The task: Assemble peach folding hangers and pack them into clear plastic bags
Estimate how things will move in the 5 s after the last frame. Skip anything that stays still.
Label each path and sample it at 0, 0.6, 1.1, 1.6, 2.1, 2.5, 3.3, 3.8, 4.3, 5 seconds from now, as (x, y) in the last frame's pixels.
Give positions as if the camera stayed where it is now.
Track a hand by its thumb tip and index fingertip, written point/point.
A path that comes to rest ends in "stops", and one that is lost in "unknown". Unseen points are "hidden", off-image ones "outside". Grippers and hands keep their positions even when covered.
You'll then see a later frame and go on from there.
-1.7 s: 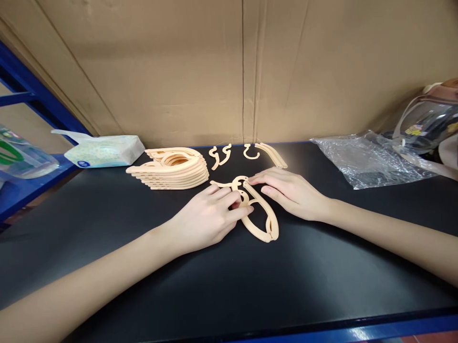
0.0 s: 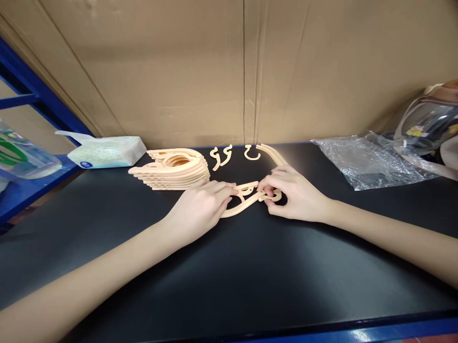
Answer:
small peach hanger clip: (273, 197) (267, 189) (267, 191) (267, 193) (275, 192) (268, 183) (269, 185) (270, 187) (270, 192) (271, 196)
left hand: (228, 197)/(240, 194) (225, 197)/(241, 201) (230, 197)/(240, 196) (238, 202)/(242, 196) (247, 219)/(241, 220) (242, 203)/(234, 210) (242, 201)/(232, 207) (244, 204)/(240, 206) (243, 207)/(241, 210) (243, 210)/(243, 213)
right hand: (269, 198)/(263, 195) (272, 185)/(266, 188) (271, 200)/(270, 209) (267, 186)/(274, 196) (269, 185)/(282, 195) (263, 184)/(270, 188) (257, 193)/(271, 193) (258, 196)/(270, 197) (260, 198)/(271, 201) (264, 200)/(274, 201)

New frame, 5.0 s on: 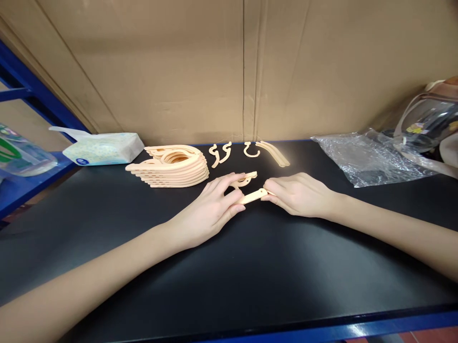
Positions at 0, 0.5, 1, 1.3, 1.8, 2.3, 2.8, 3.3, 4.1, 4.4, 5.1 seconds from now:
peach folding hanger: (245, 193) (245, 195) (238, 200) (237, 203) (237, 204) (235, 207) (235, 205) (240, 202) (240, 200) (240, 200) (244, 197)
small peach hanger clip: (270, 193) (274, 198) (279, 203) (281, 184) (252, 195) (248, 206) (252, 202) (257, 199) (255, 192) (255, 193) (253, 183)
left hand: (242, 207)/(242, 210) (242, 209)/(241, 211) (233, 196)/(243, 196) (227, 199)/(242, 195) (232, 193)/(235, 190) (233, 193)/(235, 190) (236, 195)/(237, 191) (237, 199)/(242, 193) (225, 189)/(241, 193) (223, 190)/(243, 190) (222, 195)/(239, 183)
right hand: (263, 197)/(273, 198) (263, 200)/(274, 198) (276, 203)/(275, 207) (275, 205)/(271, 212) (277, 202)/(260, 209) (261, 227)/(257, 217) (265, 220)/(251, 225) (262, 207)/(253, 202) (263, 199)/(256, 195) (264, 199)/(256, 198) (259, 197)/(261, 193)

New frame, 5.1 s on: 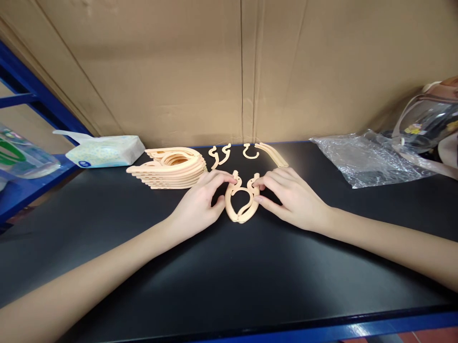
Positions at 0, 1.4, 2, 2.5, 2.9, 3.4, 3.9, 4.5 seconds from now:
peach folding hanger: (243, 198) (243, 188) (243, 189) (245, 189) (188, 129) (158, 149) (164, 153) (166, 155)
left hand: (221, 197)/(237, 184) (240, 208)/(242, 176) (239, 207)/(242, 176) (236, 205)/(247, 176) (181, 153)/(178, 96) (152, 155)/(156, 132) (155, 167)/(160, 138) (154, 172)/(161, 137)
right hand: (256, 198)/(259, 194) (260, 181)/(277, 189) (261, 183)/(263, 191) (273, 162)/(266, 179) (272, 157)/(265, 173) (266, 167)/(262, 178) (266, 170)/(262, 179) (266, 171)/(262, 179)

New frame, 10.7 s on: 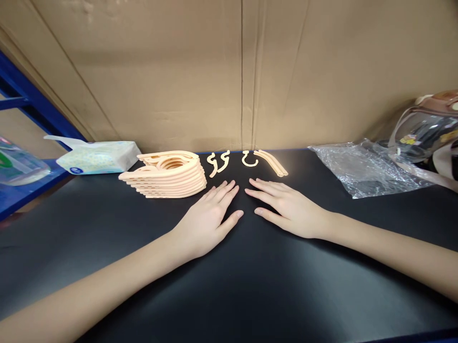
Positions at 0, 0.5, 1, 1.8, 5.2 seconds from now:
peach folded hanger arms: (272, 161) (272, 161) (273, 161) (260, 192) (256, 194)
right hand: (257, 212)/(246, 192) (271, 180)/(265, 168) (274, 175)/(273, 166) (267, 196)/(265, 189) (261, 199)/(259, 193)

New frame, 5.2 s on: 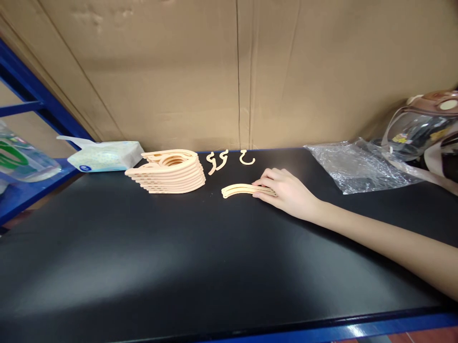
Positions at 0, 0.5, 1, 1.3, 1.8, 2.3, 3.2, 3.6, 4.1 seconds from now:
peach folded hanger arms: (249, 189) (249, 190) (250, 190) (250, 191) (249, 187) (248, 187) (249, 187) (246, 189) (257, 223)
peach hanger hook: (245, 158) (245, 158) (245, 158) (245, 158) (245, 158) (245, 158) (245, 158) (244, 158) (250, 168)

